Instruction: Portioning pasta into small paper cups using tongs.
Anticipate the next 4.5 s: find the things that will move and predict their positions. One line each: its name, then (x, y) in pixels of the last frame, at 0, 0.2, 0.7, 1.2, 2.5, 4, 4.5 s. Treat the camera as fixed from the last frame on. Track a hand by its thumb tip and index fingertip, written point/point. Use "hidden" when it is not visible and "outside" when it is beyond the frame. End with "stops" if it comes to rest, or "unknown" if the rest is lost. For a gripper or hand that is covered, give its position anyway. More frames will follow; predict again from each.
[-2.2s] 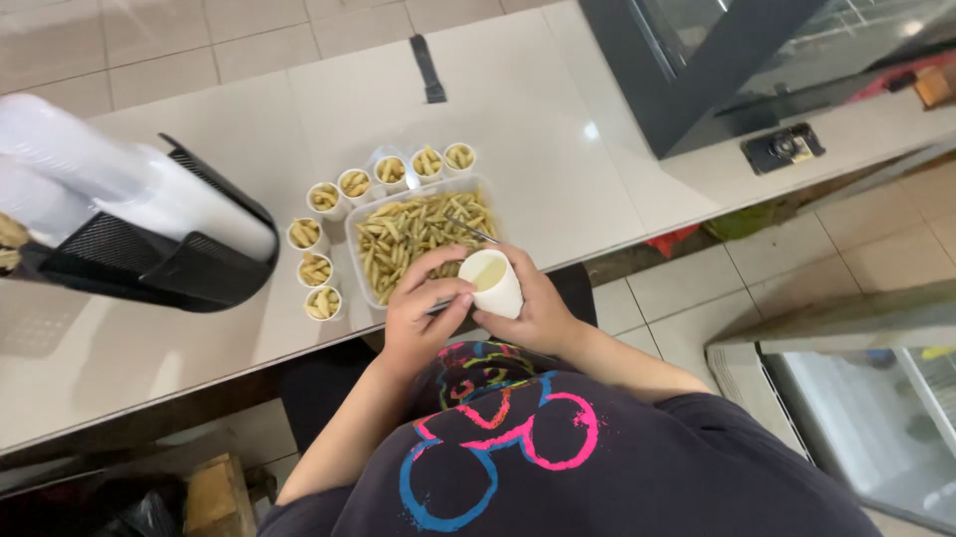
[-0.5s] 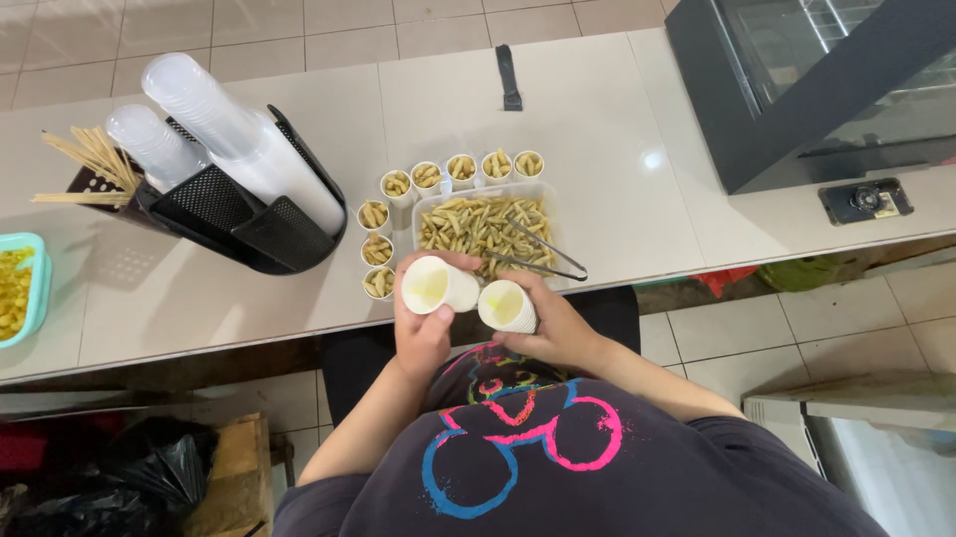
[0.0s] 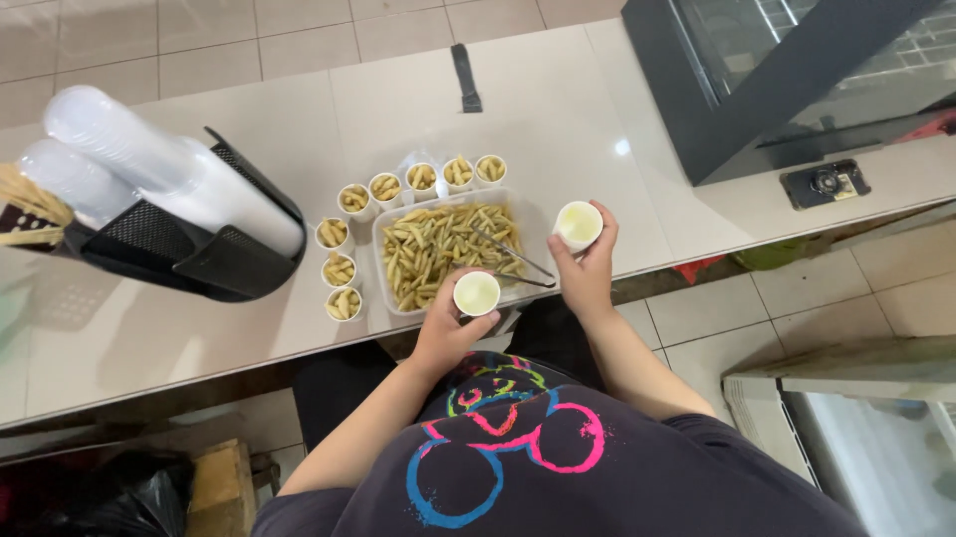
white paper cup: (476, 295) (484, 283) (481, 273) (450, 272) (409, 264) (388, 259) (390, 259)
metal tongs: (512, 261) (512, 261) (512, 261) (512, 261) (470, 263) (505, 285) (470, 296)
left hand: (495, 318)/(483, 274) (500, 305)/(488, 260) (498, 296)/(486, 253) (473, 289)/(453, 254) (431, 271)/(396, 246) (412, 259)/(375, 244) (414, 259)/(376, 243)
right hand: (551, 239)/(592, 203) (554, 235)/(585, 205) (546, 229)/(578, 198) (530, 243)/(569, 197) (494, 288)/(500, 266) (529, 274)/(529, 275) (475, 294)/(475, 292)

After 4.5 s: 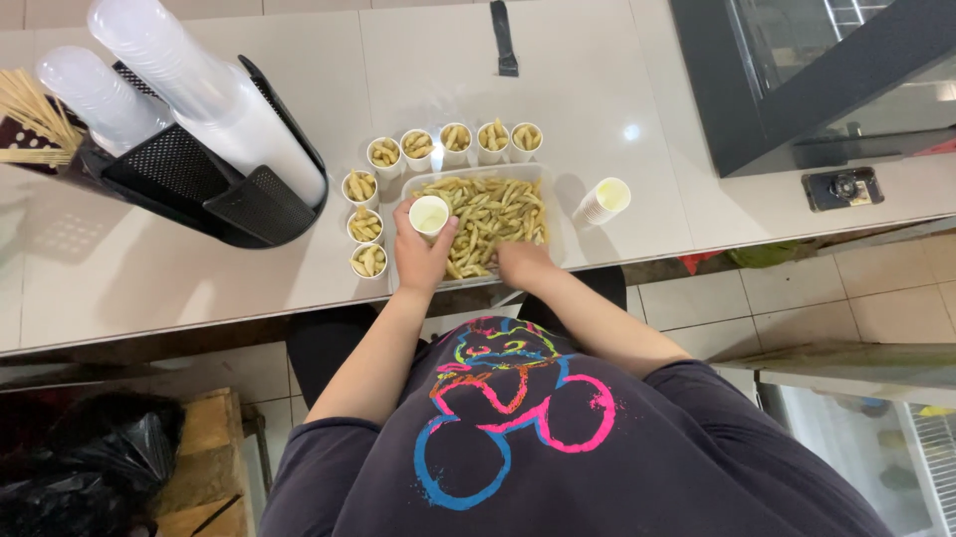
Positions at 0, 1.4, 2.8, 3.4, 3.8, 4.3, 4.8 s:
metal tongs: (494, 265) (517, 207) (544, 256) (491, 254) (484, 255) (493, 226) (521, 194)
right hand: (500, 263)/(498, 262) (537, 224)/(533, 218) (573, 252)/(573, 254) (491, 256)/(495, 255) (486, 247)/(489, 253) (512, 224)/(505, 239) (535, 215)/(546, 212)

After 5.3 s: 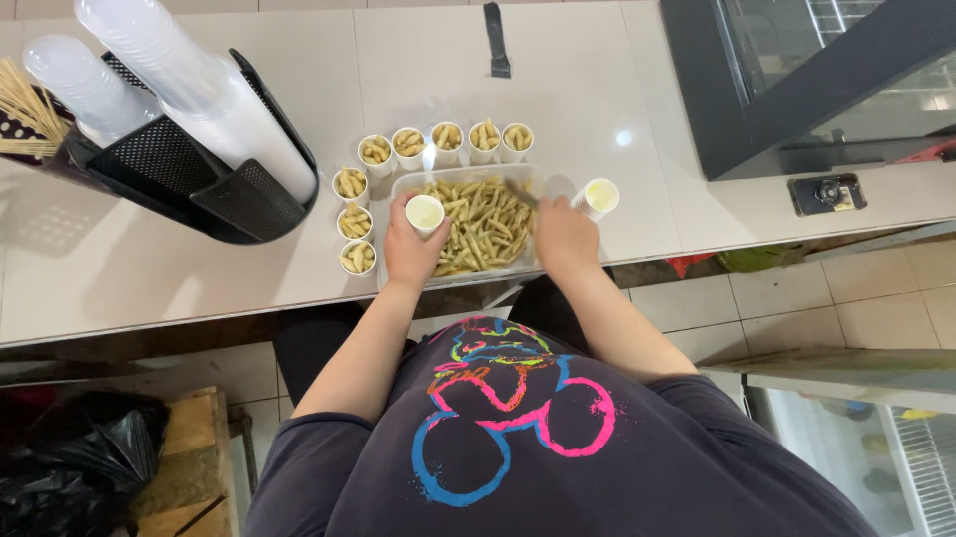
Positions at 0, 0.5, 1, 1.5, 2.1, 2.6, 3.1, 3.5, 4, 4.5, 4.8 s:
metal tongs: (524, 197) (503, 225) (531, 253) (503, 256) (489, 254) (491, 229) (530, 191) (497, 239) (507, 229) (511, 215) (477, 216)
right hand: (545, 226)/(544, 218) (533, 239)/(532, 231) (553, 246)/(555, 251) (517, 256)/(516, 258) (490, 252)/(495, 258) (507, 233)/(501, 243) (544, 220)/(545, 215) (511, 249)/(506, 238) (533, 243)/(530, 238) (536, 232)/(540, 224) (496, 239)/(505, 222)

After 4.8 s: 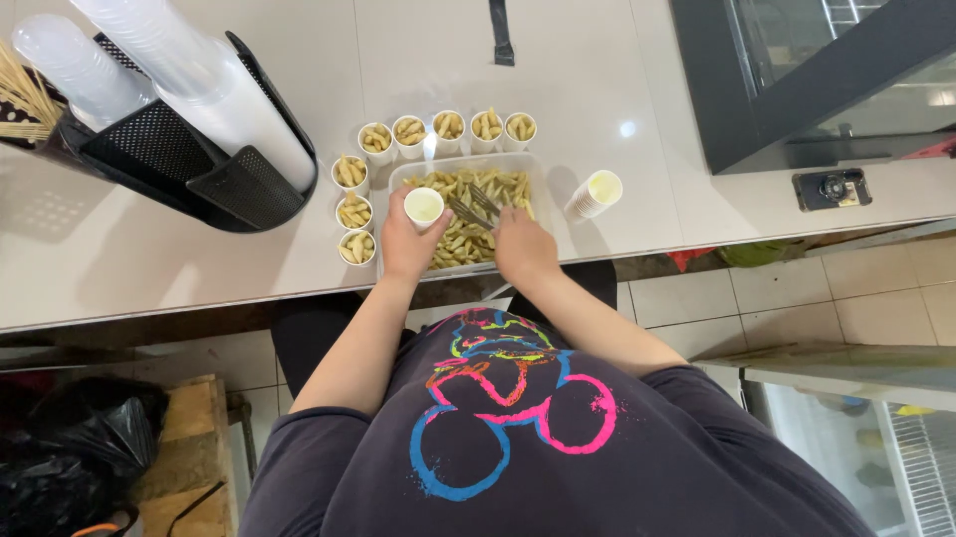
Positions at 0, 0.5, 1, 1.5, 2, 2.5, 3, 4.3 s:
metal tongs: (478, 209) (492, 207) (467, 199) (538, 210) (542, 217) (502, 247) (487, 249) (519, 215)
right hand: (497, 233)/(506, 216) (517, 234)/(517, 225) (497, 224)/(492, 206) (569, 225)/(565, 224) (566, 216)/(563, 217) (521, 253)/(520, 258) (492, 246)/(490, 244) (547, 230)/(541, 225)

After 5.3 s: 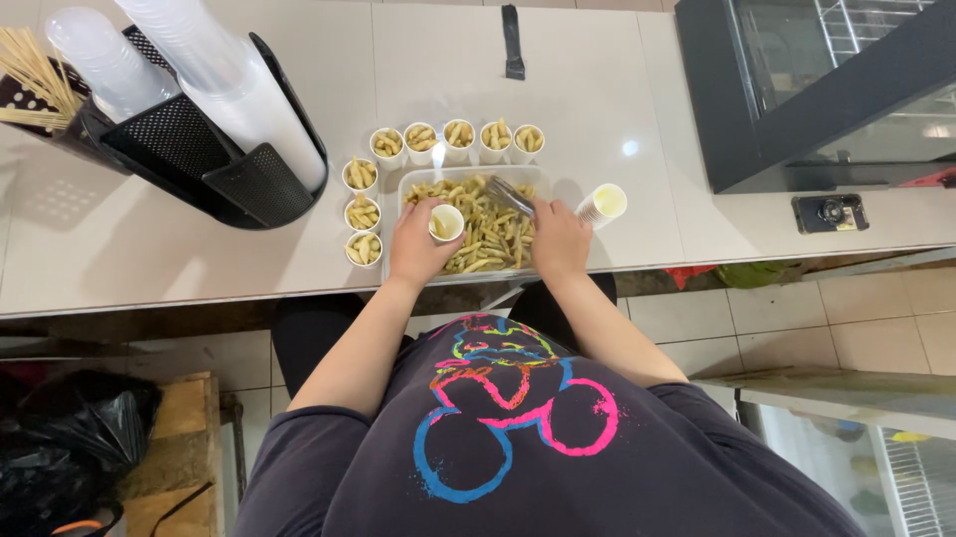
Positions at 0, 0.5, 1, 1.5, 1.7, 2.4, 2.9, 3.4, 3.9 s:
metal tongs: (512, 198) (487, 211) (543, 200) (517, 227) (556, 236) (496, 256) (491, 252) (489, 226) (522, 202)
left hand: (463, 234)/(443, 204) (463, 234)/(438, 204) (462, 231)/(439, 204) (462, 229)/(435, 203) (462, 229)/(435, 202) (462, 231)/(436, 206) (451, 229)/(423, 201) stops
right hand: (535, 220)/(533, 203) (520, 228)/(513, 212) (554, 221)/(560, 211) (542, 245)/(533, 240) (582, 233)/(578, 233) (502, 256)/(498, 251) (489, 250)/(491, 254) (503, 228)/(504, 242) (544, 217)/(545, 224)

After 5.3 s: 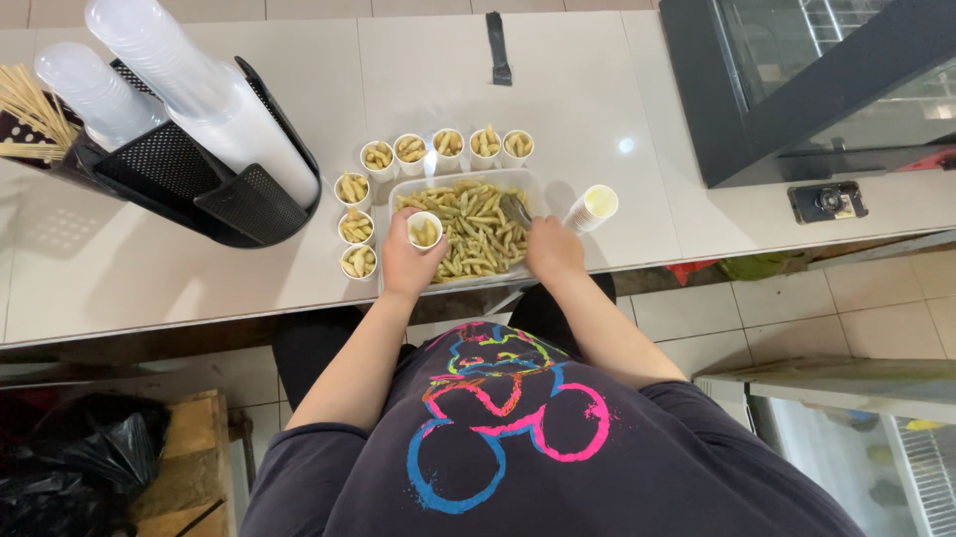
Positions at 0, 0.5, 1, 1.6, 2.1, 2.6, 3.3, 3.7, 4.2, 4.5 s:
metal tongs: (518, 213) (534, 206) (510, 212) (513, 212) (465, 220) (523, 235) (541, 252) (494, 267) (484, 254) (483, 233)
right hand: (539, 238)/(539, 231) (550, 223)/(550, 216) (528, 228)/(529, 227) (531, 228)/(531, 224) (495, 244)/(487, 228) (542, 239)/(537, 235) (571, 242)/(571, 245) (509, 264)/(504, 263) (486, 250)/(485, 250) (503, 234)/(496, 236)

